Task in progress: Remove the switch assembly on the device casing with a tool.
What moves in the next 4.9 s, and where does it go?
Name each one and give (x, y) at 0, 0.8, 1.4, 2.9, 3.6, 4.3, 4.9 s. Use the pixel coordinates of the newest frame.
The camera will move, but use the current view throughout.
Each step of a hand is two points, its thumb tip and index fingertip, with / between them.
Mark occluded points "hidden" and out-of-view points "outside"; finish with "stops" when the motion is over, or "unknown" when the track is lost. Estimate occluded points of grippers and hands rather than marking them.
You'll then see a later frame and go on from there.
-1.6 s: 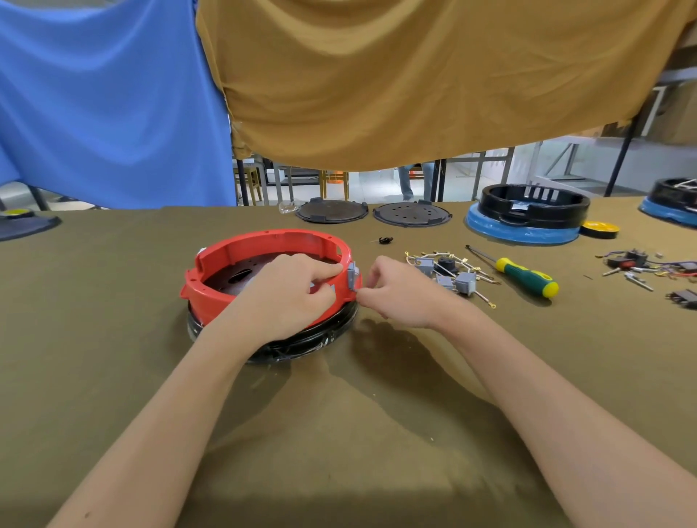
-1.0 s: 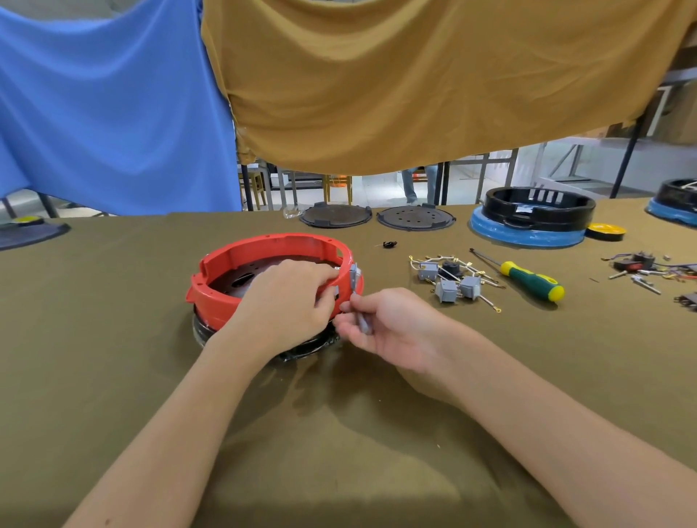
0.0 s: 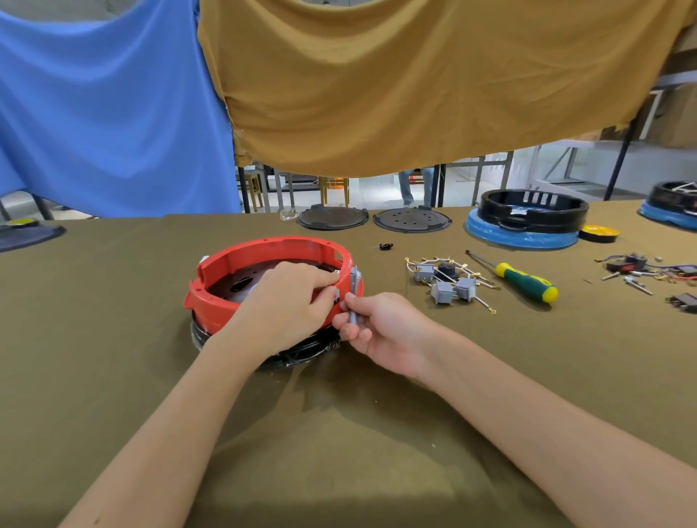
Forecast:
red round casing with metal chassis: (272, 298) (269, 302) (283, 299) (276, 289) (280, 290) (296, 290) (315, 291)
slim silver metal tool: (354, 312) (356, 296) (379, 274) (374, 264) (480, 251) (442, 246) (419, 308)
gray switch block: (355, 280) (355, 280) (366, 280) (360, 281) (464, 289) (458, 290) hidden
left hand: (333, 281)/(341, 284) (336, 286)/(352, 273) (343, 287)/(355, 284) (368, 291)/(351, 273) (345, 287)/(323, 293) (347, 289)/(318, 305) (259, 262)/(235, 248)
right hand: (345, 299)/(338, 308) (365, 298)/(363, 309) (363, 291)/(368, 293) (368, 278)/(375, 305) (459, 250)/(461, 280) (456, 257)/(444, 238) (431, 294)/(422, 295)

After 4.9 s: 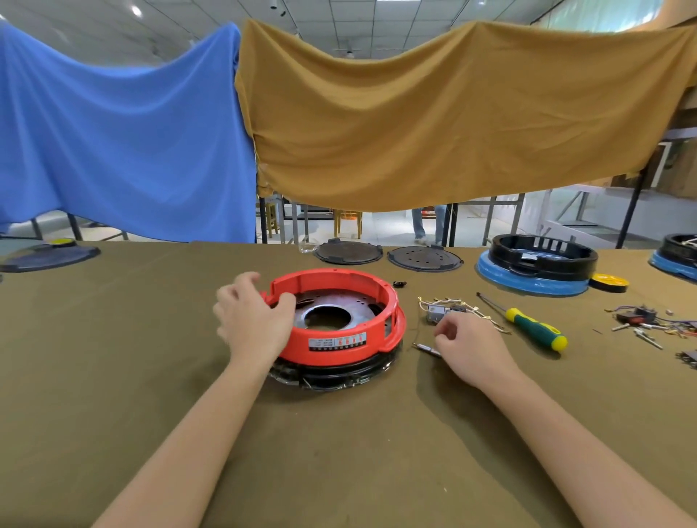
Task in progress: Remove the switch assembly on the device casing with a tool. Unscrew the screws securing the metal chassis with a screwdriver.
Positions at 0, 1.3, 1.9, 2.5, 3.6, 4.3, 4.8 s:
red round casing with metal chassis: (332, 327) (376, 258) (368, 272) (358, 299) (365, 298) (348, 294) (365, 332)
slim silver metal tool: (432, 352) (457, 354) stops
left hand: (283, 297)/(262, 282) (253, 251)/(279, 249) (298, 302)/(287, 241) (287, 253)/(275, 276) (290, 252)/(276, 283) (267, 267)/(263, 287) (291, 316)/(286, 318)
right hand: (442, 335)/(434, 336) (440, 299)/(468, 243) (440, 285)/(458, 251) (426, 290)/(449, 263) (403, 214)/(431, 224) (413, 306)/(417, 247) (428, 297)/(426, 307)

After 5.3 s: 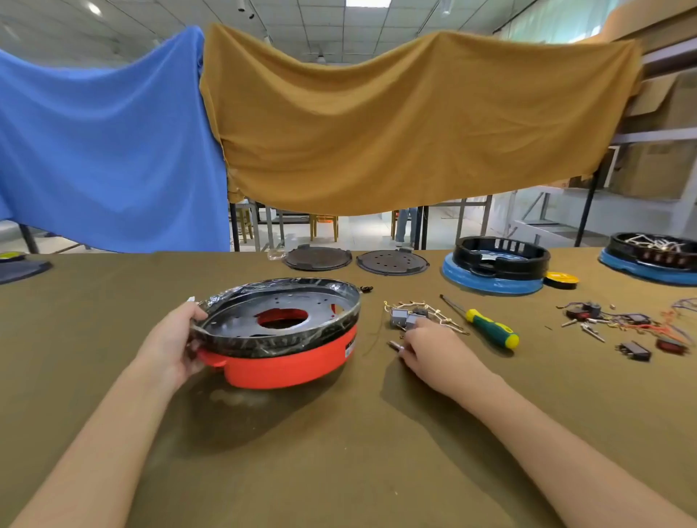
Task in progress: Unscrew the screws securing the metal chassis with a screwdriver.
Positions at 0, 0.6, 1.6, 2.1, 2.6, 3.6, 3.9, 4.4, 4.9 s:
red round casing with metal chassis: (281, 331) (287, 315) (340, 363) (340, 361) (349, 367) stops
slim silver metal tool: (397, 347) (442, 364) stops
green and yellow screwdriver: (484, 324) (484, 324) (472, 275) (399, 244) (343, 243) (295, 251) (294, 250) (293, 248) (281, 247)
left hand: (204, 321)/(198, 323) (206, 320)/(199, 320) (269, 337)/(271, 344) (263, 332)/(264, 330) (284, 325)/(300, 319) (278, 337)/(284, 328) stops
right hand: (399, 346)/(405, 346) (424, 328)/(428, 342) (494, 276)/(478, 283) (434, 216)/(424, 236) (374, 208)/(379, 227) (313, 198)/(331, 218) (311, 199)/(330, 217) (303, 199)/(323, 214) (271, 195)/(298, 208)

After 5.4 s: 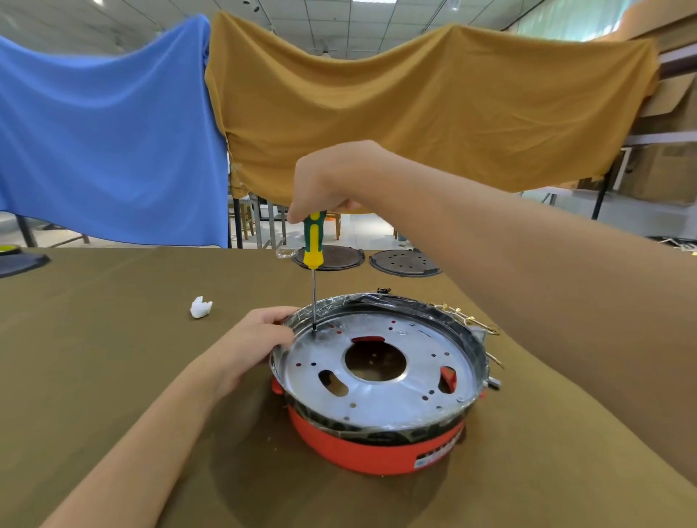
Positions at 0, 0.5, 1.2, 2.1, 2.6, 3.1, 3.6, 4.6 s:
right hand: (296, 204)/(323, 203) (317, 221)/(304, 215) (308, 219)/(298, 214) (286, 207)/(327, 201) (273, 218)/(294, 212) (296, 221)/(284, 217) (308, 215)/(294, 219) (280, 210)/(301, 211)

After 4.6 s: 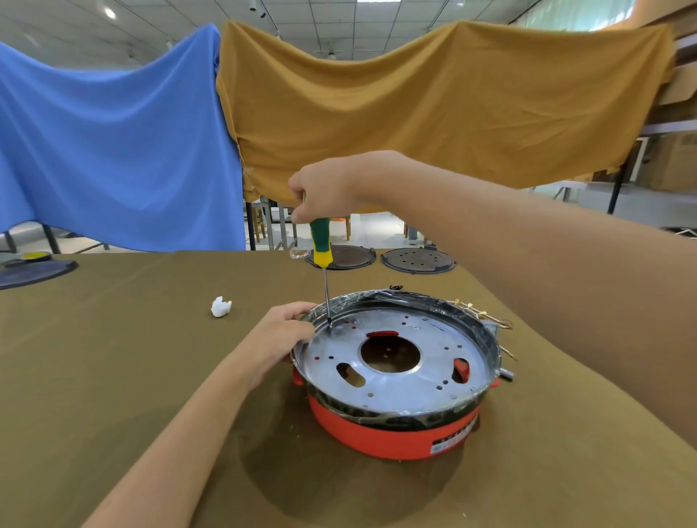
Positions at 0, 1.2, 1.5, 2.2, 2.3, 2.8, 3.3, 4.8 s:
green and yellow screwdriver: (322, 246) (330, 245) (342, 244) (329, 246) (327, 245) (324, 245) (328, 244) (336, 245)
left hand: (308, 342)/(334, 318) (305, 342)/(335, 317) (307, 342)/(335, 317) (309, 342)/(334, 319) (306, 341)/(334, 319) (305, 340)/(331, 318) (305, 340)/(329, 317) (326, 322)/(331, 322)
right hand: (297, 212)/(317, 212) (319, 212)/(317, 213) (305, 202)/(354, 204) (313, 209)/(319, 211) (322, 212)/(307, 219) (317, 216)/(298, 208) (323, 217)/(308, 211) (316, 207)/(331, 213)

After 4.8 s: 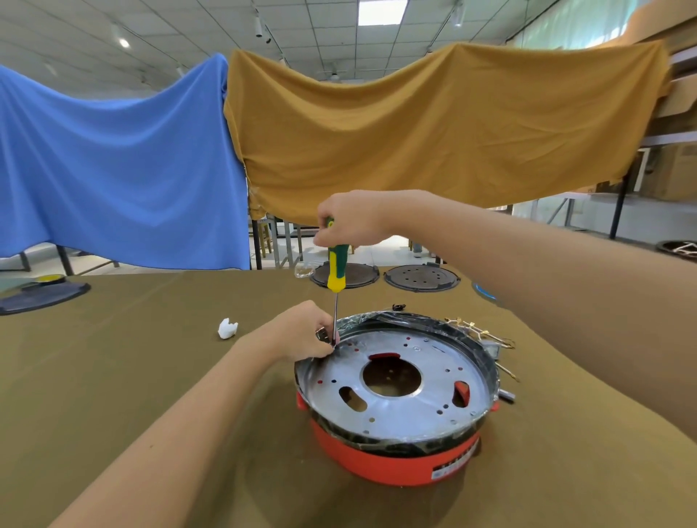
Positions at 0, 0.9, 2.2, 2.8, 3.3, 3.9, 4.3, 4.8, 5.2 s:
red round casing with metal chassis: (395, 395) (395, 395) (395, 395) (395, 395) (384, 393) (385, 399) (386, 400) (396, 407) (380, 413)
green and yellow screwdriver: (338, 271) (372, 239) (452, 291) (458, 301) (518, 317) (519, 336) (536, 313) (492, 319) (462, 304)
small dark screw: (334, 344) (332, 312) hidden hidden hidden hidden hidden hidden hidden
left hand: (329, 345)/(334, 345) (333, 316)/(332, 318) (411, 293)/(409, 319) (417, 297)/(414, 332) (334, 336)/(342, 323) (318, 342)/(337, 338) (326, 339)/(344, 337) (339, 343)/(355, 334) (295, 357)/(329, 349)
right hand: (318, 235)/(332, 240) (364, 208)/(372, 206) (420, 309)/(432, 302) (411, 323)/(438, 313) (494, 339)/(500, 333) (516, 356)/(520, 346) (499, 311)/(503, 317) (470, 321)/(474, 336) (462, 307)/(463, 294)

